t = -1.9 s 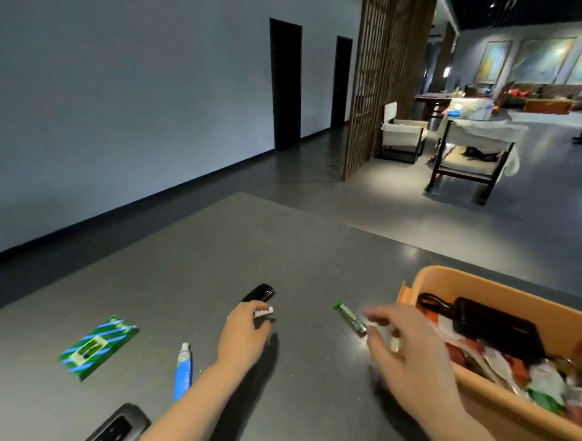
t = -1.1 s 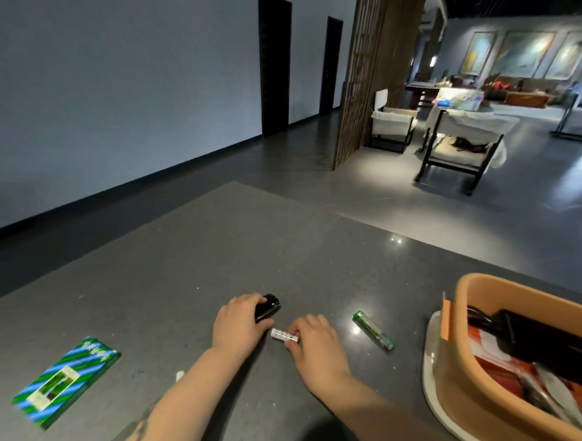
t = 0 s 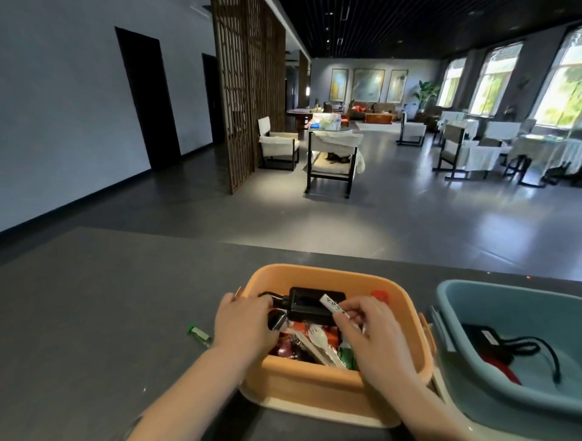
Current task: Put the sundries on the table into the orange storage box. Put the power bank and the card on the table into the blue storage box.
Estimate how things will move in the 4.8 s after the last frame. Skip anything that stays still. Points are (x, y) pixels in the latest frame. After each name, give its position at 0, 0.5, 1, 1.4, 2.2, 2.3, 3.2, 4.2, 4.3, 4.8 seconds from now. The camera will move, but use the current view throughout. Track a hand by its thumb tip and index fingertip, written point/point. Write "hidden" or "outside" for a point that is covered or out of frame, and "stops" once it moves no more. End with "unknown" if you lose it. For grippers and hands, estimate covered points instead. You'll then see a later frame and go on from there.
glossy black oblong gadget: (276, 319) (268, 321) (265, 331) stops
white battery: (333, 306) (302, 323) (296, 325) (296, 325) (296, 325) (296, 325) hidden hidden hidden hidden
blue tube with white cap: outside outside outside outside outside outside (305, 321) (290, 334) stops
small clear tube with green cap: (200, 336) (200, 336) (200, 336) (200, 336) (171, 369) (163, 379) (367, 308) (329, 344) stops
left hand: (282, 321)/(278, 308) (278, 312)/(278, 297) (227, 325)/(234, 317) (82, 411)/(86, 387) outside outside (304, 332)/(309, 313) outside outside unknown
right hand: (334, 315)/(338, 313) (299, 322)/(302, 316) (309, 317)/(307, 304) (157, 387)/(144, 368) (165, 374)/(170, 363) (152, 386)/(155, 371) (353, 311)/(359, 293) (171, 427)/(162, 401) outside unknown

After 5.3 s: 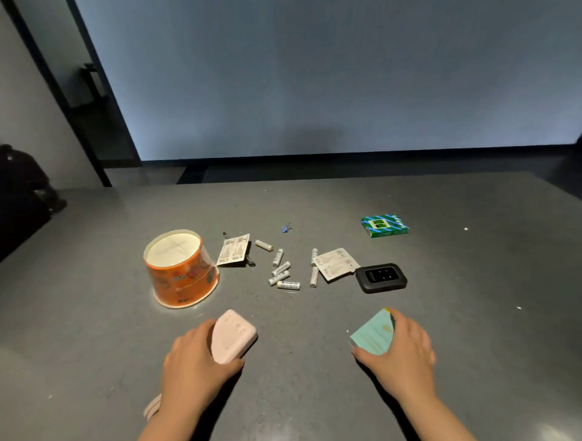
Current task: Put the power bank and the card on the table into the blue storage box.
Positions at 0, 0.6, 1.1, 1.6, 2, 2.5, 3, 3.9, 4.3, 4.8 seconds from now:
pink power bank with strap: (223, 344) (503, 313) hidden hidden hidden hidden hidden hidden hidden hidden
mint green card box: (375, 334) (576, 396) hidden hidden hidden hidden hidden hidden hidden hidden
left hand: (242, 362)/(222, 322) (499, 355)/(494, 291) unknown
right hand: (351, 346)/(389, 307) (553, 394)/outside unknown

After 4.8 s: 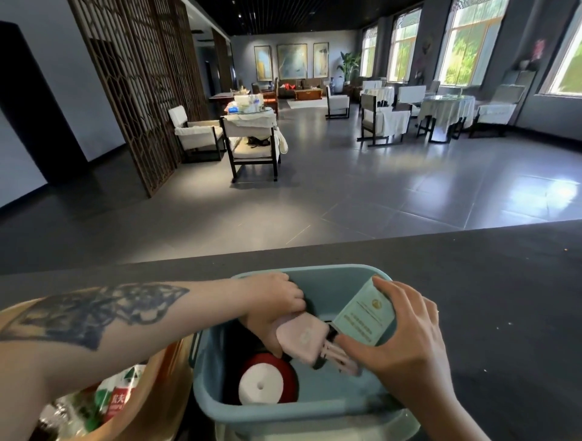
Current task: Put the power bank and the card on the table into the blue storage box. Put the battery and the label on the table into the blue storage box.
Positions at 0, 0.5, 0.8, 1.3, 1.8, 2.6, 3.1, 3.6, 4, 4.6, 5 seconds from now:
pink power bank with strap: (299, 336) (281, 319) (281, 320) (278, 323) hidden hidden hidden (259, 321) stops
mint green card box: (365, 313) (359, 324) (352, 331) (350, 349) hidden hidden hidden hidden (362, 369) stops
black pocket wifi device: hidden hidden hidden hidden hidden hidden hidden outside outside (360, 323) (355, 337)
white barcode label: hidden hidden hidden hidden hidden hidden hidden hidden outside (284, 326) (286, 334)
left hand: (281, 353)/(293, 310) (277, 343)/(266, 299) (281, 326)/(270, 306) (267, 311)/(265, 299) outside unknown
right hand: (340, 341)/(372, 279) (339, 352)/(360, 287) (354, 369)/(332, 295) (359, 364)/(341, 315) outside unknown

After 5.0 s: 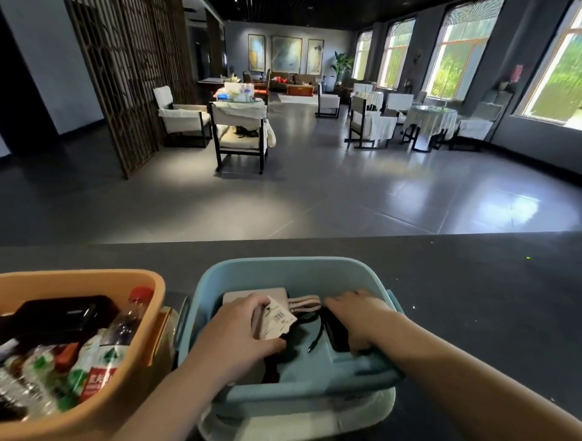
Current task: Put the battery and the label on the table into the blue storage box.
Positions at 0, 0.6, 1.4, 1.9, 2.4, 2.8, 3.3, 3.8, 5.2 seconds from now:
black pocket wifi device: (337, 327) (348, 321) stops
white barcode label: (275, 320) (320, 355) (308, 361) stops
left hand: (289, 340)/(275, 290) (312, 355)/(311, 333) (301, 309)/(299, 294) outside unknown
right hand: (352, 345)/(330, 309) (333, 310)/(332, 275) (331, 316)/(325, 288) outside unknown

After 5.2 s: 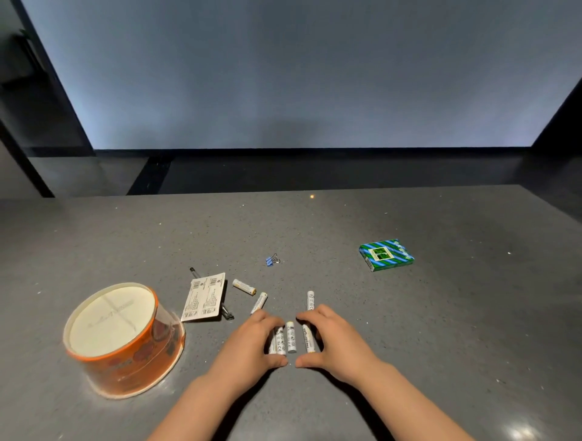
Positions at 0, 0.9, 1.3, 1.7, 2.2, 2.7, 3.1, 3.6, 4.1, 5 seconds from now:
bunch of white batteries: (277, 341) (258, 343) (308, 357) outside hidden hidden hidden hidden hidden hidden
pair of white batteries: (303, 338) (291, 345) (357, 372) outside hidden hidden hidden hidden hidden hidden
left hand: (290, 358)/(288, 317) (271, 360)/(269, 320) (317, 372)/(323, 330) outside unknown
right hand: (291, 363)/(294, 312) (283, 361)/(286, 331) (348, 383)/(351, 349) outside unknown

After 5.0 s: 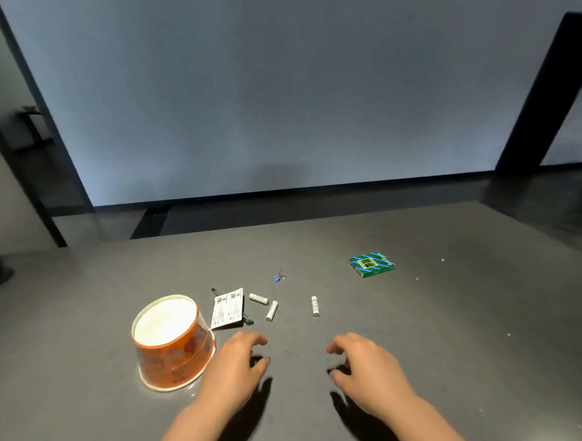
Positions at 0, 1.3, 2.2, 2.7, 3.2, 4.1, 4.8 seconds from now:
white battery: (258, 298) hidden (283, 311) (287, 309) (474, 370) hidden hidden
pair of white batteries: (315, 306) (319, 304) (298, 306) (313, 308) (546, 404) hidden hidden
left hand: (270, 355)/(269, 336) (283, 297)/(283, 288) (285, 322)/(285, 296) (292, 319)/(285, 303) (478, 391)/(476, 359) unknown
right hand: (333, 366)/(325, 346) (318, 313)/(318, 296) (290, 322)/(289, 295) (311, 319)/(307, 299) (532, 419)/(530, 378) unknown

